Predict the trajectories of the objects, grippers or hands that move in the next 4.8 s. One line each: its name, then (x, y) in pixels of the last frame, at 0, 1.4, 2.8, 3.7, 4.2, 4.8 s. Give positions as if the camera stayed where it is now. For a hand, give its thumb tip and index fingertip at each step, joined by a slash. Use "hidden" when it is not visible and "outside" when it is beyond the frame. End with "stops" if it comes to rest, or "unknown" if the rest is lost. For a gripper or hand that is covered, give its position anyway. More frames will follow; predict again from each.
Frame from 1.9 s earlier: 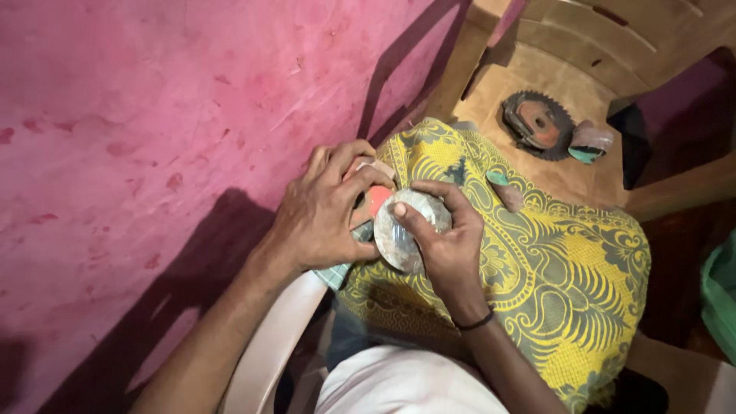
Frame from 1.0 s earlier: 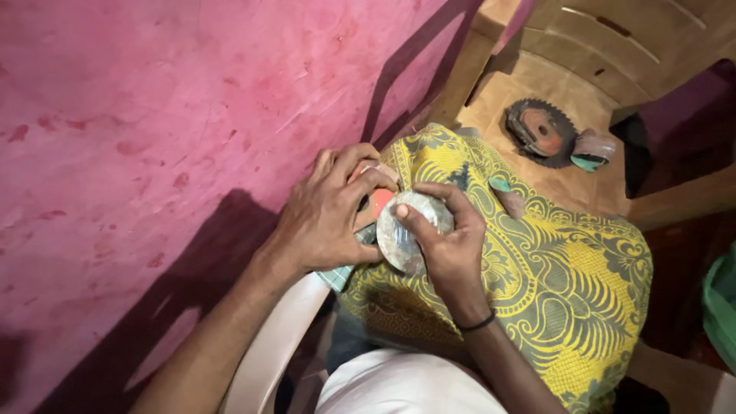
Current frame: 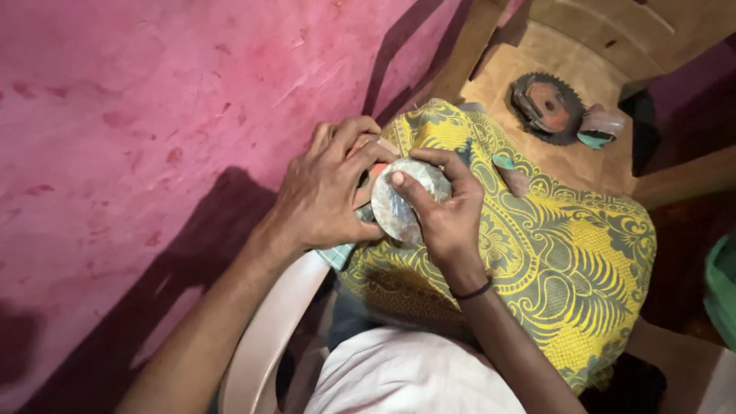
worn silver grinding disc: (411, 200) (418, 207) (420, 210) (423, 214) (412, 201) (413, 199)

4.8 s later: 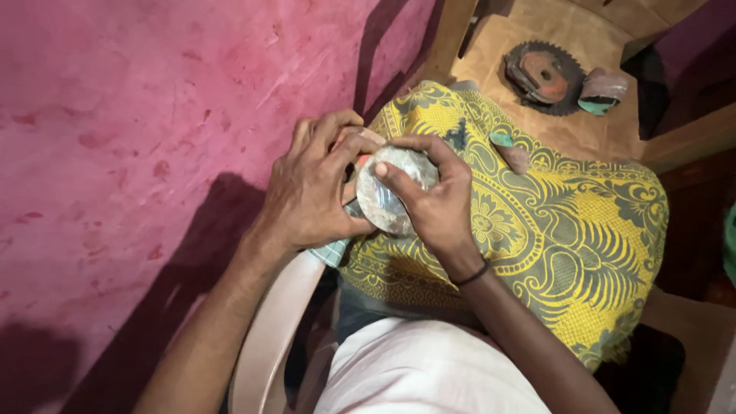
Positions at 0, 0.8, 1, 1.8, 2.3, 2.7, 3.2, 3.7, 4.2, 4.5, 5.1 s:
worn silver grinding disc: (397, 191) (405, 197) (405, 200) (391, 192) (469, 175) (429, 193) (407, 193) stops
left hand: (380, 218)/(379, 151) (377, 216)/(375, 147) (379, 216)/(377, 146) (375, 224)/(375, 149) (376, 221)/(372, 152) (377, 225)/(370, 151) (366, 226)/(370, 160) stops
right hand: (383, 178)/(398, 156) (383, 174)/(398, 152) (383, 174)/(397, 150) (378, 181)/(393, 159) (468, 155)/(481, 136) (417, 181)/(436, 154) (385, 175)/(406, 148) (387, 177)/(411, 150) (387, 178)/(409, 151) (396, 179)/(416, 154) (387, 178)/(407, 154)

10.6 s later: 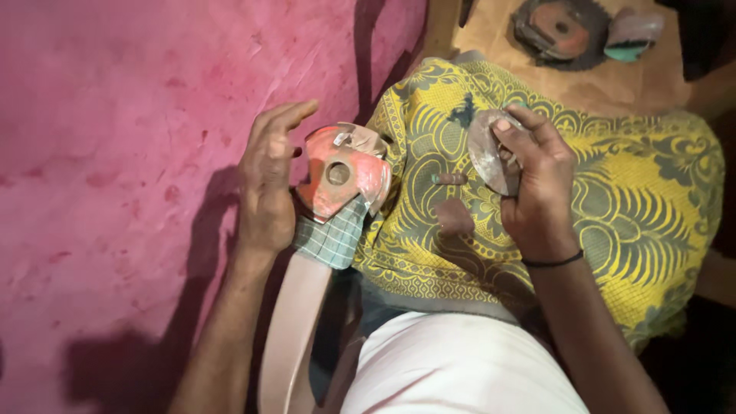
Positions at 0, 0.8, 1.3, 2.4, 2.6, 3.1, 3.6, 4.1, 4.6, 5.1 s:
worn silver grinding disc: (498, 152) (438, 189) (435, 150) (436, 159) stops
flat brown sandpaper piece: (453, 217) (453, 217) (453, 217) (477, 193) (491, 175) (434, 184) (425, 183) (404, 195) (425, 173) (440, 161)
left hand: (275, 140)/(309, 105) (380, 234)/(366, 133) (364, 196)/(358, 136) (320, 190)/(318, 171) (326, 198)/(312, 192) (346, 188)/(315, 164) (382, 231)/(360, 128) (383, 219)/(364, 142) (380, 227)/(360, 141) (365, 221)/(359, 142)
right hand: (504, 124)/(508, 106) (423, 173)/(425, 155) (444, 155)/(451, 119) (468, 189)/(471, 179) (492, 169)/(487, 167) (434, 153)/(413, 167) (409, 184)/(404, 153) (383, 192)/(382, 169) (413, 200)/(409, 161) (450, 158)/(420, 155)

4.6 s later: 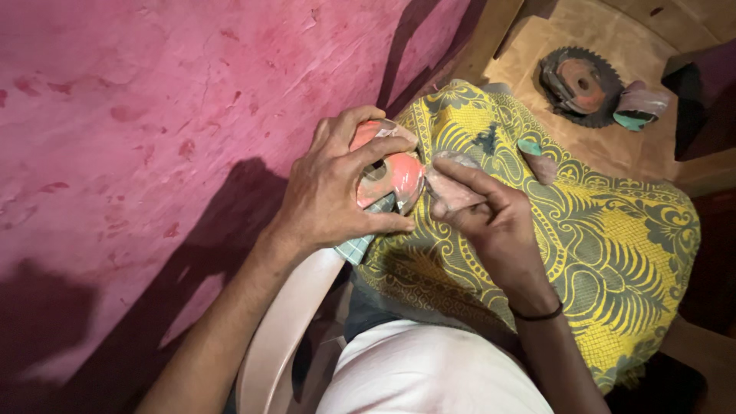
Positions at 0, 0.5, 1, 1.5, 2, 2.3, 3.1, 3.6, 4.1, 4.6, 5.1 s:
flat brown sandpaper piece: (453, 189) (473, 180) (435, 196) (433, 212) (432, 206) (430, 210) (428, 214) (430, 212) (430, 213) (436, 211) (438, 207)
left hand: (403, 230)/(408, 143) (393, 221)/(407, 144) (391, 213)/(407, 143) (395, 208)/(404, 145) (394, 216)/(406, 151) (393, 213)/(404, 149) (396, 218)/(403, 151) (399, 218)/(407, 151) (398, 213)/(407, 147) (397, 211)/(404, 150) (394, 216)/(401, 148)
right hand: (440, 211)/(442, 173) (489, 180)/(455, 170) (423, 199)/(427, 167) (418, 205)/(418, 196) (414, 202)/(413, 194) (417, 203)/(416, 198) (416, 204)/(419, 195) (420, 202)/(421, 197) (417, 201)/(417, 193) (418, 207)/(421, 198) (415, 213)/(425, 175)

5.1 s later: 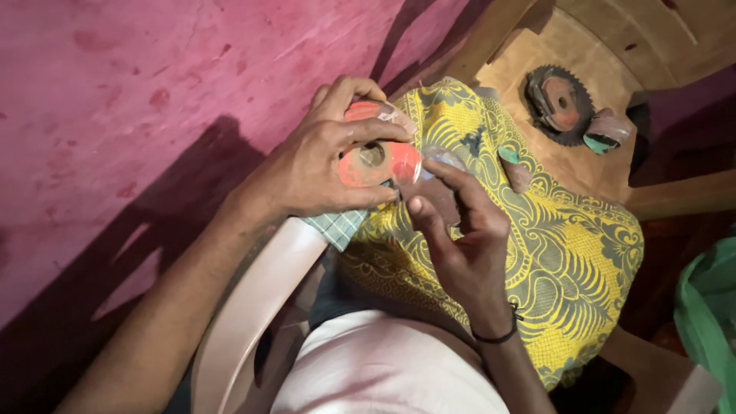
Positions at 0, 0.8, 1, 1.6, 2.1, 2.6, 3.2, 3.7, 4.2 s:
right hand: (412, 203)/(427, 166) (408, 192)/(412, 173) (409, 187)/(409, 171) (401, 183)/(405, 172) (406, 185)/(406, 170) (418, 182)/(415, 170) (415, 197)/(416, 185) (417, 199)/(417, 185) (416, 191)/(417, 182)

